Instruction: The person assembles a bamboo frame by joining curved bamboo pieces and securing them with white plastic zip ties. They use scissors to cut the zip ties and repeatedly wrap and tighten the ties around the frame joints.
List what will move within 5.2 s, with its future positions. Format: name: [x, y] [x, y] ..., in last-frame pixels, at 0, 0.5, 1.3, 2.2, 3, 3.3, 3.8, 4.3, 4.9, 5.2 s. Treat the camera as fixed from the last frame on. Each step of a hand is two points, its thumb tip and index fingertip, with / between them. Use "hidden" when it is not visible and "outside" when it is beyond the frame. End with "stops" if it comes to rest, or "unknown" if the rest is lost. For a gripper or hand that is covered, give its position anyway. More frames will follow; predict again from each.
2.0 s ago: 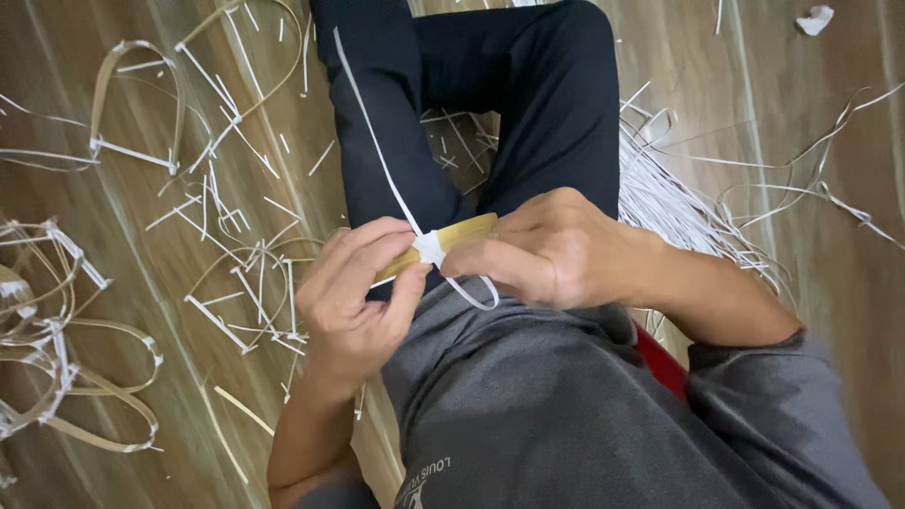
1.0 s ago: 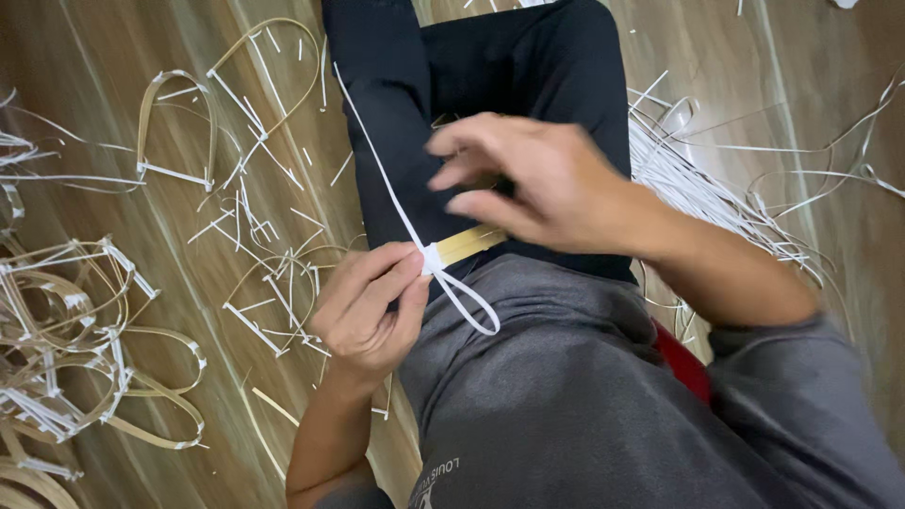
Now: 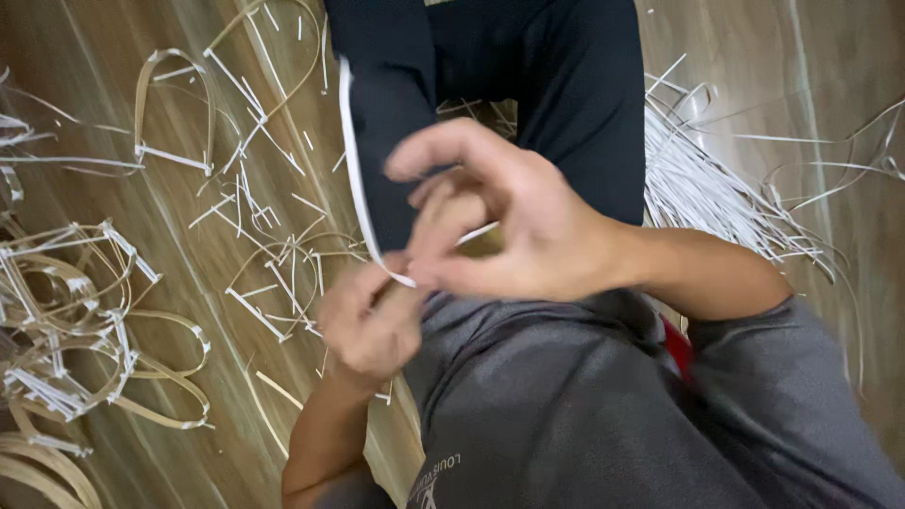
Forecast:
arched bamboo frame with white crossbars: [441, 257] [425, 238] [441, 243] [440, 239] [442, 257] [445, 252] [439, 230] [429, 257] [397, 237] [380, 238]
white plastic tying strip: [356, 191] [587, 300] [644, 306] [592, 338] [526, 285] [427, 191] [350, 311] [408, 362] [303, 368] [276, 300]
left hand: [416, 278]/[413, 271] [388, 249]/[389, 232] [410, 256]/[411, 240] [404, 262]/[404, 234] [443, 262]/[414, 239] [442, 263]/[415, 239] [415, 268]/[404, 243] [429, 277]/[420, 271] [326, 375]/[296, 368] [334, 293]/[327, 298]
right hand: [444, 271]/[422, 176] [456, 250]/[426, 196] [470, 266]/[467, 263] [448, 260]/[443, 276] [433, 226]/[435, 208] [420, 227]/[399, 178] [413, 355]/[403, 268] [443, 267]/[415, 186] [408, 237]/[382, 173] [395, 238]/[371, 179]

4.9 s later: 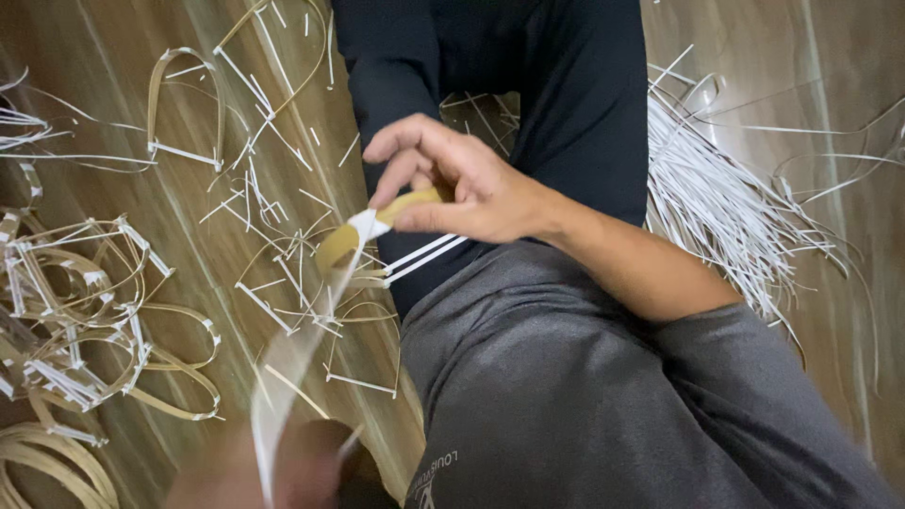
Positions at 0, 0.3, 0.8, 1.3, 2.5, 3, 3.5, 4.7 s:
arched bamboo frame with white crossbars: [389, 223] [371, 224] [366, 235] [365, 245] [352, 275] [362, 291] [368, 282] [384, 264]
white plastic tying strip: [290, 361] [260, 288] [312, 327] [309, 370] [325, 380] [391, 343] [336, 225] [343, 405]
left hand: [314, 368]/[282, 360] [322, 281]/[315, 287] [344, 282]/[328, 296] [350, 296]/[346, 306] [331, 330]/[335, 313] [313, 309]/[310, 289] [303, 239]/[322, 242] [384, 314]/[363, 307]
right hand: [401, 223]/[373, 155] [387, 224]/[361, 161] [381, 242]/[354, 181] [380, 253]/[353, 194] [364, 290]/[329, 248] [384, 298]/[356, 271] [415, 270]/[390, 275] [410, 259]/[381, 234]

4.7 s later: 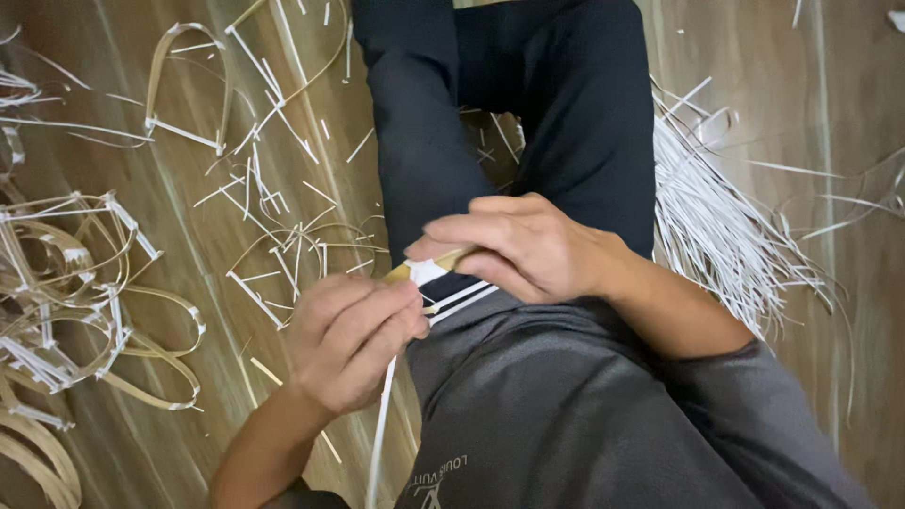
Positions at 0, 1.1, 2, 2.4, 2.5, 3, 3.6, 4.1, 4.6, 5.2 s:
arched bamboo frame with white crossbars: [431, 269] [452, 239] [436, 194] [248, 291] [282, 307] [344, 365] [391, 384] [380, 369] [383, 395] [381, 394]
white plastic tying strip: [382, 410] [451, 415] [402, 265] [398, 201] [456, 264] [534, 374] [581, 386] [468, 374] [481, 358] [494, 357]
left hand: [423, 319]/[407, 311] [439, 301]/[431, 302] [364, 211]/[360, 197] [308, 214]/[332, 214] [368, 237]/[392, 242] [456, 302]/[476, 326] [491, 368]/[497, 352] [473, 423]/[481, 417] [488, 380]/[480, 375] [485, 382]/[487, 361]
right hand: [459, 266]/[434, 238] [421, 286]/[423, 283] [421, 293]/[422, 287] [542, 188]/[524, 160] [487, 217]/[470, 173] [470, 308]/[442, 287] [521, 340]/[488, 307] [520, 341]/[484, 309] [522, 346]/[484, 318] [523, 348]/[485, 323]

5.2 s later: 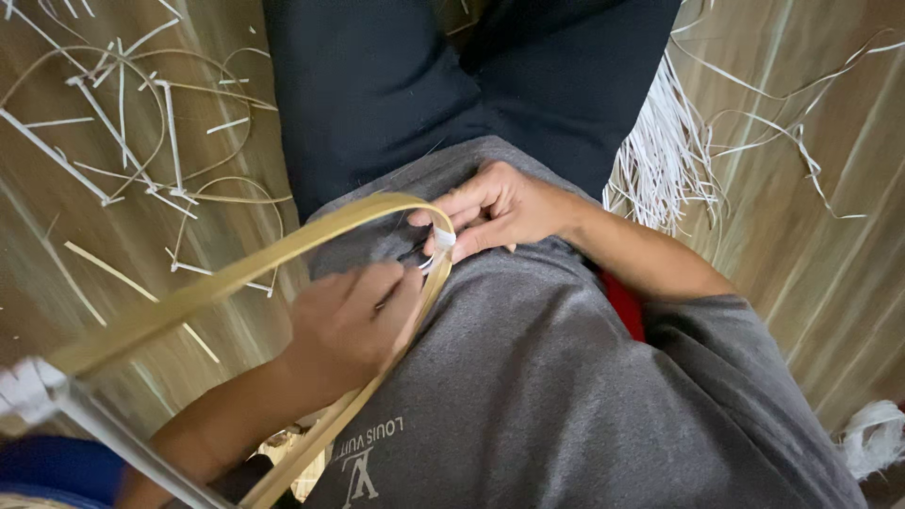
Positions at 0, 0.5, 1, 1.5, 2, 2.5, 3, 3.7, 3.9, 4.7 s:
arched bamboo frame with white crossbars: [269, 304] [271, 303] [265, 301] [259, 294] [258, 280] [264, 286] [304, 216] [298, 207] [299, 223] [226, 303]
white plastic tying strip: [427, 264] [427, 258] [434, 247] [433, 251] [438, 240] hidden hidden [326, 157] [318, 129] [314, 205]
left hand: [412, 293]/[419, 269] [428, 290]/[439, 261] [434, 272]/[442, 252] [435, 274]/[436, 258] [439, 259]/[430, 255] [442, 251]/[435, 218] [421, 190]/[414, 185] [388, 154]/[380, 151] [286, 114]/[285, 123] [370, 210]/[361, 202]
right hand: [457, 253]/[414, 219] [456, 251]/[414, 217] [452, 254]/[409, 218] [448, 253]/[406, 219] [446, 249]/[404, 213] [443, 242]/[405, 215] [424, 195]/[396, 184] [415, 186]/[393, 180] [410, 193]/[373, 169] [418, 251]/[379, 220]

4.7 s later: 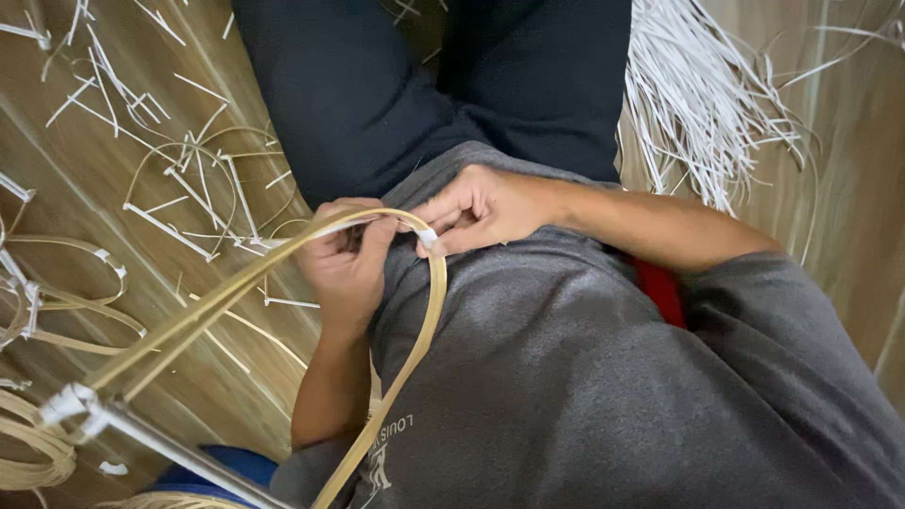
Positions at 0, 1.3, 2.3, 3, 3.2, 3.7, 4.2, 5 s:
arched bamboo frame with white crossbars: [283, 318] [159, 201] [327, 118] [324, 112] [326, 111] [325, 104] stops
white plastic tying strip: [339, 226] hidden [395, 192] [392, 179] [394, 178] [391, 185] stops
black scissors: hidden [615, 30] hidden hidden [674, 112] [552, 212] [545, 207] [520, 163]
left hand: [388, 220]/[378, 215] [110, 319]/[110, 318] [449, 168]/[447, 162] [462, 154]/[450, 149] [464, 153]/[452, 148] [457, 155]/[440, 153] stops
right hand: [438, 249]/[399, 228] [591, 25]/[598, 12] [531, 48]/[556, 63] [587, 9]/[568, 7] [650, 121]/[665, 127] [559, 247]/[567, 256] [546, 242]/[551, 250] [523, 181]/[534, 220]

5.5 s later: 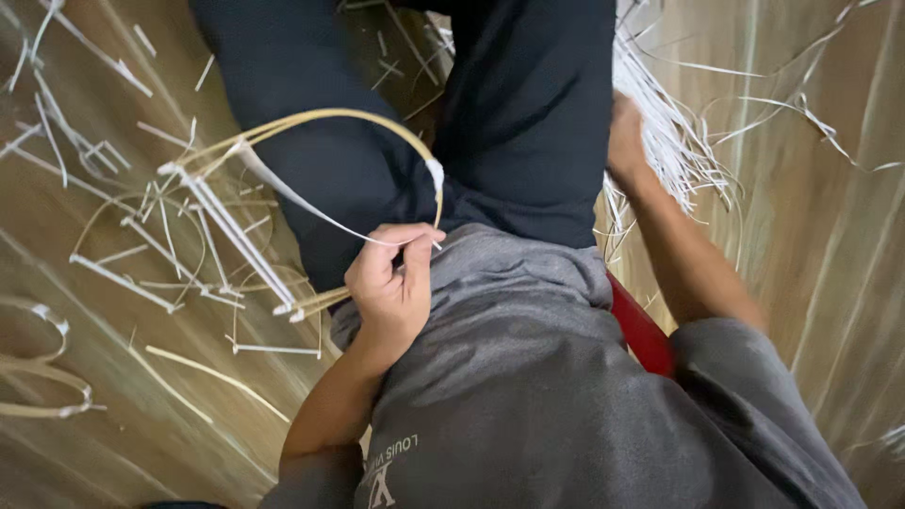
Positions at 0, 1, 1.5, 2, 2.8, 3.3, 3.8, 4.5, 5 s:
arched bamboo frame with white crossbars: [314, 191] [201, 199] [316, 194] [318, 192] [360, 199] [324, 190] [19, 19] outside outside
white plastic tying strip: [325, 219] [318, 139] stops
left hand: [422, 234]/[422, 233] [60, 378]/[84, 337] [178, 252]/[225, 267] [187, 243]/[226, 257] [233, 231]/[264, 232] [157, 220]/[198, 238] outside [45, 50]/[78, 65] outside
right hand: [576, 76]/[575, 93] [599, 28]/[592, 35] [411, 169]/[409, 53] [406, 131]/[378, 81] [421, 126]/[399, 89] [418, 105]/[385, 76] outside outside outside

